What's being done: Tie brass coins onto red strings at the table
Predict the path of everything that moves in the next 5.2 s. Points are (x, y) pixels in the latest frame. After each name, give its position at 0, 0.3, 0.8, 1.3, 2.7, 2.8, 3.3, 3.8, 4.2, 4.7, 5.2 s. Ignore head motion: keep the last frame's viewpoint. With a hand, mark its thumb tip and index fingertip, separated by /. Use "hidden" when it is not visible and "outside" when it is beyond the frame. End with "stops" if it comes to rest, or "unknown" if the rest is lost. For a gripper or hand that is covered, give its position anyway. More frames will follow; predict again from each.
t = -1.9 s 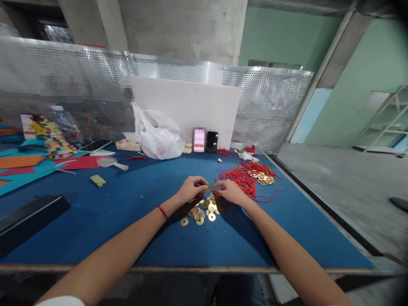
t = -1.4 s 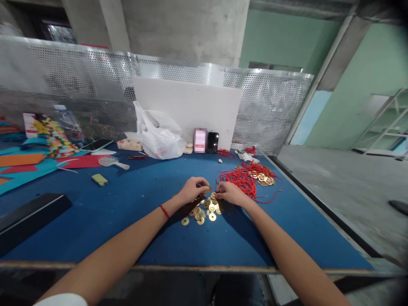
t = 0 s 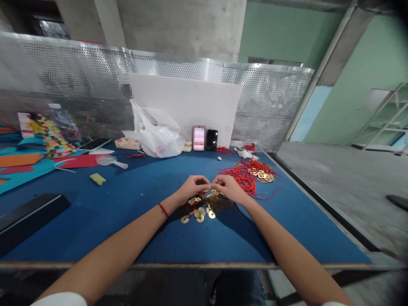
red string with tied brass coins: (202, 192) (203, 190) (199, 184) (201, 184) (202, 184) (202, 184) (203, 186) (203, 187) (205, 192) (204, 191) (200, 187)
brass coin: (211, 185) (210, 183) (206, 176) (209, 178) (208, 176) (209, 177) (210, 180) (210, 181) hidden hidden hidden
left hand: (214, 186)/(210, 188) (213, 185)/(208, 185) (207, 176)/(203, 177) (208, 178)/(205, 179) (209, 178)/(205, 179) (209, 178)/(205, 180) (211, 181)/(207, 182) (211, 181)/(206, 182) (213, 189)/(211, 189) (214, 185)/(210, 186) (209, 179)/(206, 180)
right hand: (212, 186)/(213, 189) (213, 188)/(213, 186) (223, 176)/(221, 175) (214, 179)/(214, 175) (222, 172)/(220, 171) (216, 179)/(215, 178) (214, 182)/(213, 184) (212, 180)/(214, 186) (214, 188)/(217, 192) (224, 177)/(226, 184) (238, 171)/(239, 171)

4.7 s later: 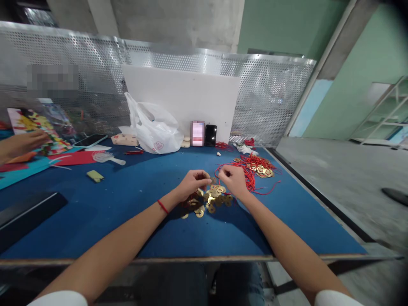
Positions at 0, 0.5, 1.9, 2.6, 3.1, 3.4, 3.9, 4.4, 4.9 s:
red string with tied brass coins: (203, 186) (199, 182) (200, 182) (197, 180) (199, 181) (200, 180) (199, 180) (202, 182) (203, 182)
left hand: (213, 181)/(209, 182) (209, 174)/(205, 175) (208, 175)/(204, 177) (205, 172)/(201, 174) (206, 173)/(203, 175) (207, 174)/(203, 176) (206, 173)/(203, 175) (208, 176)/(205, 178) (211, 179)/(209, 180)
right hand: (223, 173)/(226, 179) (237, 167)/(238, 166) (213, 185)/(207, 185) (228, 160)/(224, 162) (210, 183)/(214, 192) (211, 183)/(214, 192) (216, 183)/(221, 188) (211, 181)/(215, 188) (211, 178)/(212, 175)

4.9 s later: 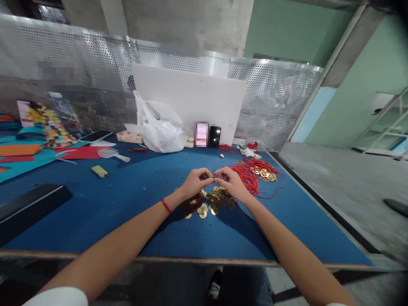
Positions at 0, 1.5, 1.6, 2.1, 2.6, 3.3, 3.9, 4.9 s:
red string with tied brass coins: (207, 183) (205, 188) (205, 186) (205, 185) (206, 187) (204, 188) stops
brass coin: hidden hidden hidden hidden hidden hidden (218, 193) (214, 183)
left hand: (215, 180)/(212, 181) (214, 184)/(211, 183) (214, 183)/(210, 182) (214, 182)/(211, 182) (215, 181)/(213, 181) (213, 187)/(211, 185) (211, 191)/(212, 190) (215, 188)/(214, 186)
right hand: (215, 179)/(216, 177) (233, 169)/(234, 173) (238, 168)/(239, 172) (226, 172)/(223, 169) (215, 180)/(219, 188) (219, 185)/(215, 186) (219, 194)/(218, 194) (214, 183)/(219, 189)

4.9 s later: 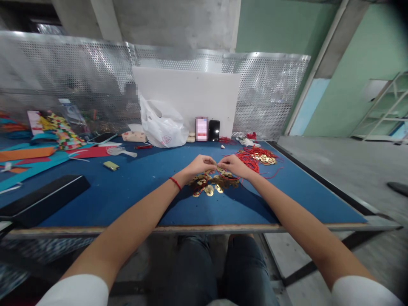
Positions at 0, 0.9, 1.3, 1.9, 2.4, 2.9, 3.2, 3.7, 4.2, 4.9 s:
left hand: (218, 169)/(217, 168) (219, 168)/(218, 168) (218, 166)/(216, 165) (217, 166)/(216, 165) (218, 166)/(215, 165) (217, 164)/(214, 164) (216, 163)/(213, 163) (218, 167)/(216, 167) (218, 165)/(215, 165) (216, 160)/(213, 160)
right hand: (218, 165)/(222, 171) (217, 164)/(224, 168) (218, 166)/(220, 166) (219, 166)/(220, 168) (220, 167)/(220, 167) (220, 166)/(221, 167) (226, 158)/(227, 160) (219, 165)/(221, 167) (219, 164)/(218, 160) (239, 141)/(236, 139)

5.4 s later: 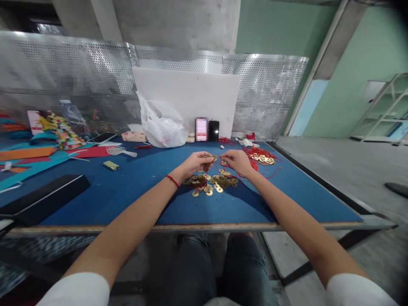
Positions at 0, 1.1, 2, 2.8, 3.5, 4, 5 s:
left hand: (215, 160)/(213, 159) (217, 161)/(215, 162) (218, 168)/(217, 168) (210, 162)/(208, 162) (208, 157)/(205, 156) (211, 158)/(207, 157) (218, 164)/(215, 165)
right hand: (222, 158)/(219, 159) (218, 163)/(216, 165) (219, 164)/(220, 168) (235, 155)/(236, 157) (216, 157)/(210, 156) (224, 149)/(221, 153) (214, 163)/(217, 171)

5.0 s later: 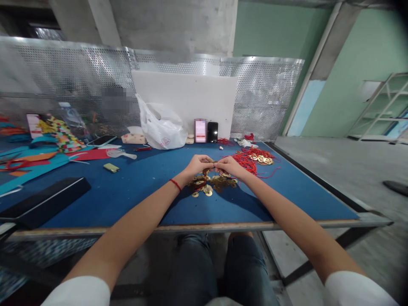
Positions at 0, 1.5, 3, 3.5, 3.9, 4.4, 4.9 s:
right hand: (214, 164)/(216, 172) (235, 150)/(237, 149) (216, 160)/(222, 166) (217, 156)/(222, 162) stops

